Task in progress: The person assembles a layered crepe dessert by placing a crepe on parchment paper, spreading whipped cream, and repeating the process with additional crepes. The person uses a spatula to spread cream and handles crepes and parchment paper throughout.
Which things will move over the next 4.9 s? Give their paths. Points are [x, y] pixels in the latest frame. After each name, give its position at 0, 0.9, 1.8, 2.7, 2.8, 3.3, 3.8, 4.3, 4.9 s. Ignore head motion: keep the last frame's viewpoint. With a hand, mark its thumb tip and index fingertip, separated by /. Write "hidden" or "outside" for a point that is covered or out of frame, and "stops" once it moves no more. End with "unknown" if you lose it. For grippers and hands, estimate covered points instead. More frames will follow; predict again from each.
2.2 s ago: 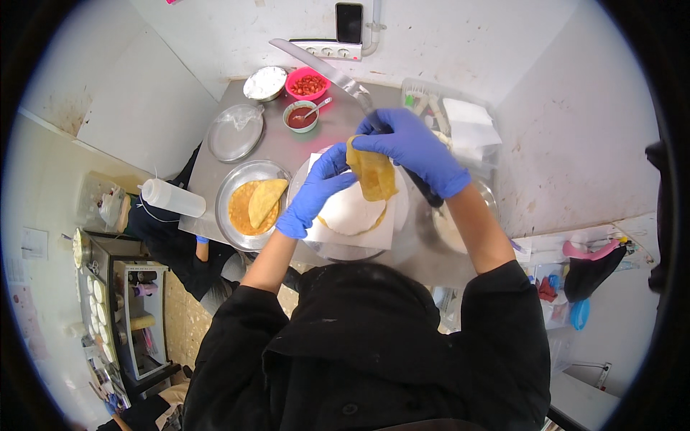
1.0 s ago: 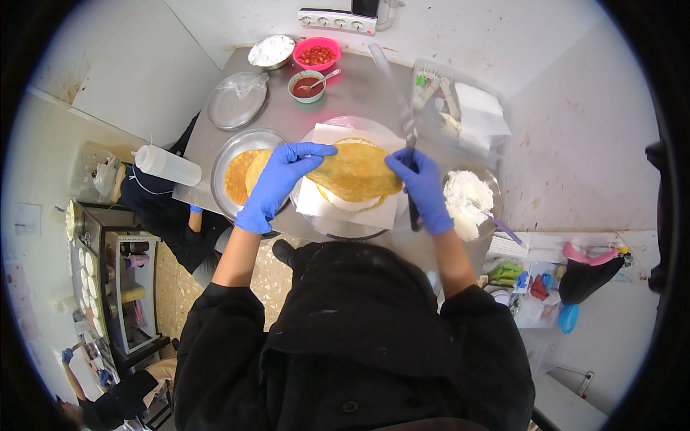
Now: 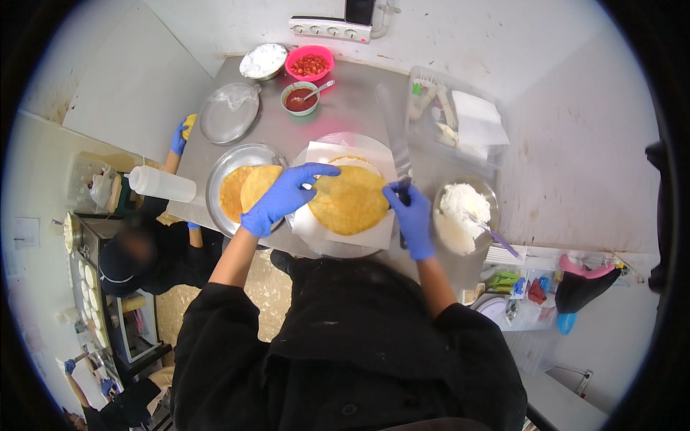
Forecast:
long metal spatula with black handle: [400, 153] [388, 145] [392, 146] [417, 172] [445, 189] [498, 271] [468, 256] [461, 265] [447, 253]
left hand: [313, 194]/[337, 173] [315, 180]/[339, 166] [314, 188]/[310, 189] [373, 212]/[373, 178] [373, 212]/[373, 178] [435, 205]/[428, 192] [426, 220]/[428, 206] [423, 222]/[427, 222] [417, 258]/[416, 266]
right hand: [385, 189]/[388, 188] [381, 176]/[386, 176] [381, 178]/[387, 177] [407, 204]/[411, 205] [441, 220]/[443, 220] [512, 282]/[510, 279] [482, 270]/[481, 269] [471, 278]/[470, 276] [447, 276]/[438, 272]

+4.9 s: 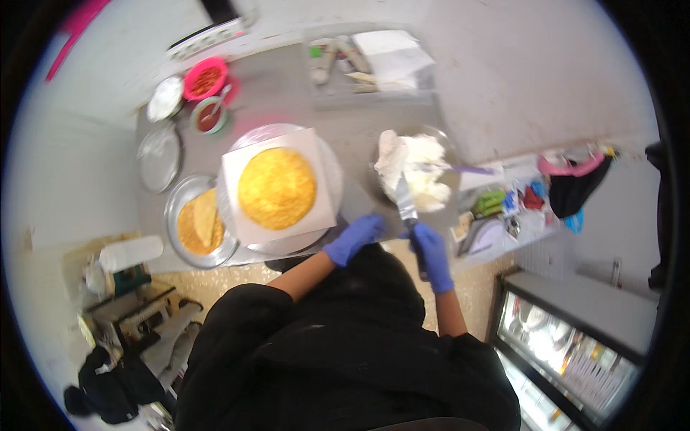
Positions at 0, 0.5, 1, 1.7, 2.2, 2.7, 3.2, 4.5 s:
long metal spatula with black handle: [405, 203] [331, 212] [309, 187] [302, 161] [305, 194] [292, 201] [298, 171] [304, 157]
left hand: [381, 218]/[385, 225] [233, 267]/[250, 266] [244, 234]/[248, 229] [259, 243]/[265, 239] [259, 247]/[266, 242] [239, 242]/[242, 233] [265, 252]/[271, 244] [262, 248]/[269, 241]
right hand: [414, 227]/[404, 226] [367, 224]/[351, 210] [343, 202]/[325, 187] [329, 172]/[315, 161] [329, 205]/[311, 193] [325, 209]/[305, 203] [331, 188]/[312, 175] [328, 181]/[310, 171]

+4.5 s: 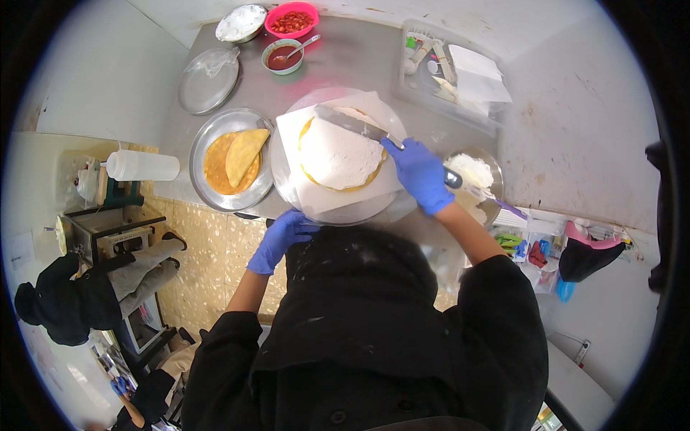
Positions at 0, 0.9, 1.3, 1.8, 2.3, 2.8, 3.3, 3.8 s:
long metal spatula with black handle: [379, 135] [362, 177] [389, 191] [359, 214] [454, 269] [465, 179] [383, 125] [426, 144]
golden speckled crepe: [245, 154] [245, 154] [245, 154] [245, 154] [245, 154] [249, 148] [197, 136] [239, 161]
left hand: [295, 208]/[303, 204] [259, 154]/[268, 156] [329, 232]/[329, 222] [290, 206]/[301, 201] [272, 196]/[285, 190] [245, 162]/[232, 163] [217, 152]/[215, 143] [224, 166]/[210, 163]
right hand: [394, 167]/[380, 150] [388, 201]/[373, 180] [409, 217]/[403, 202] [381, 234]/[373, 220] [446, 306]/[450, 294] [448, 218]/[454, 200] [387, 165]/[389, 144] [421, 187]/[421, 173]

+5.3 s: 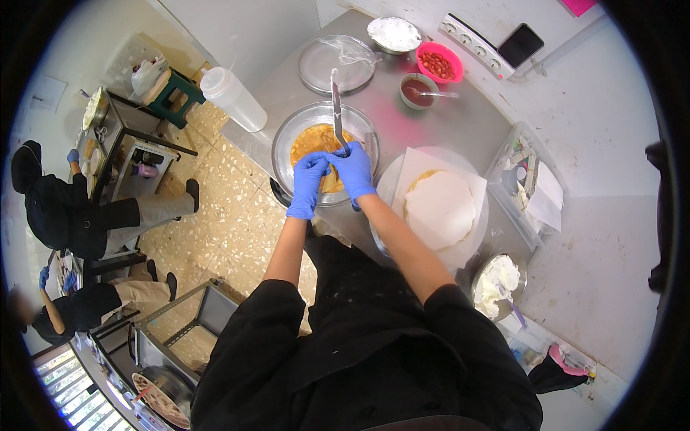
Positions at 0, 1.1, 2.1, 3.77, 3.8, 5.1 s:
long metal spatula with black handle: [337, 119] [366, 113] [389, 103] [509, 199] [508, 200] [469, 159]
golden speckled crepe: [320, 149] [332, 156] [334, 143] [464, 236] [464, 240] [431, 210]
folded pale yellow crepe: hidden hidden [250, 144] [350, 167] stops
left hand: [326, 157]/[327, 153] [305, 149]/[316, 144] [207, 134]/[216, 131] [434, 231]/[471, 231] [432, 235]/[470, 235] [421, 173]/[443, 174]
right hand: [332, 155]/[340, 152] [348, 139]/[356, 139] [377, 131]/[384, 130] [487, 245]/[499, 247] [485, 248]/[496, 250] [465, 191]/[477, 194]

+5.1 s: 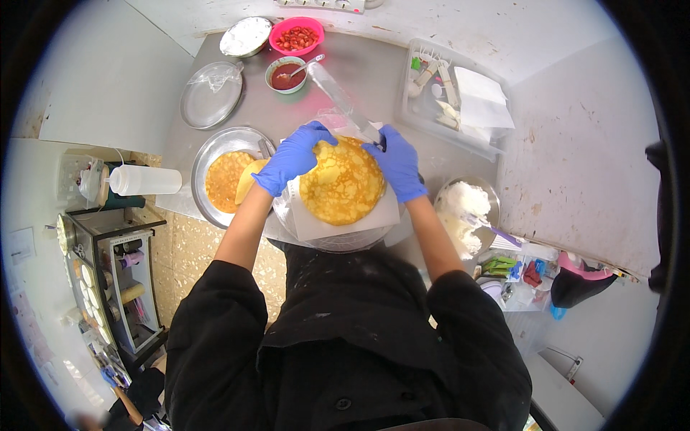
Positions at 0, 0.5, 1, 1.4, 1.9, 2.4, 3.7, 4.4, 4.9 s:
long metal spatula with black handle: [354, 112] [395, 148] [401, 152] [397, 153] [488, 244] [474, 238] [432, 250] [375, 203] [466, 261]
left hand: [311, 152]/[333, 141] [364, 197]/[362, 161] [373, 196]/[373, 162] [350, 198]/[351, 167] [424, 209]/[419, 199] [416, 208]/[419, 207] [421, 206]/[420, 197] [300, 258]/[310, 267] [416, 239]/[420, 247]
right hand: [365, 145]/[381, 140] [374, 186]/[398, 184] [378, 190]/[398, 189] [377, 190]/[398, 188] [499, 272]/[497, 268] [475, 250]/[471, 245] [437, 267]/[433, 264] [394, 245]/[395, 225] [473, 283]/[471, 276]

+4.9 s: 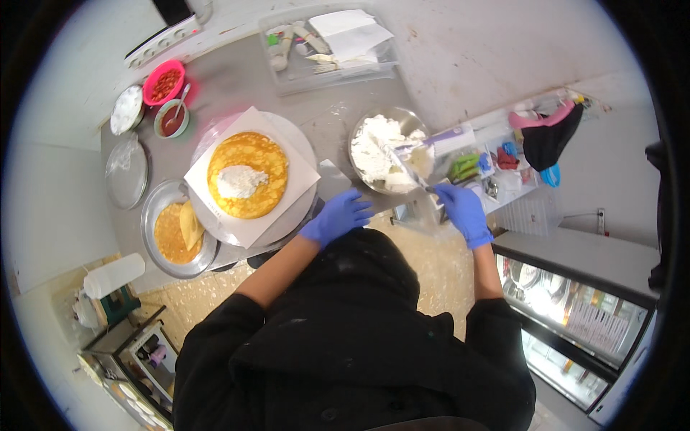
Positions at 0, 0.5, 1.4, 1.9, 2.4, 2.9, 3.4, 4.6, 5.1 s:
long metal spatula with black handle: [416, 179] [366, 192] [451, 156] [495, 173] [406, 151] [297, 186] [264, 170] [265, 151] [279, 168]
golden speckled crepe: [248, 175] [248, 175] [248, 175] [248, 175] [248, 175] [259, 170] [260, 170] stops
large steel bowl of whipped cream: [391, 150] [376, 153] [380, 131] [371, 130] stops
purple-handled spatula: [431, 140] [431, 140] [431, 140] [418, 133] [397, 98] stops
left hand: [354, 187]/[367, 192] [350, 206]/[353, 180] [438, 195]/[440, 190] [429, 144]/[437, 132] [251, 75]/[258, 66] [202, 205]/[203, 199] [210, 226]/[209, 219] [242, 249]/[246, 243] [246, 250]/[249, 238]
right hand: [436, 196]/[431, 189] [384, 204]/[381, 202] [466, 184]/[456, 182] [502, 213]/[485, 208] [422, 192]/[409, 181] [340, 194]/[318, 185] [299, 172]/[276, 169] [299, 166]/[278, 159] [307, 176]/[285, 166]

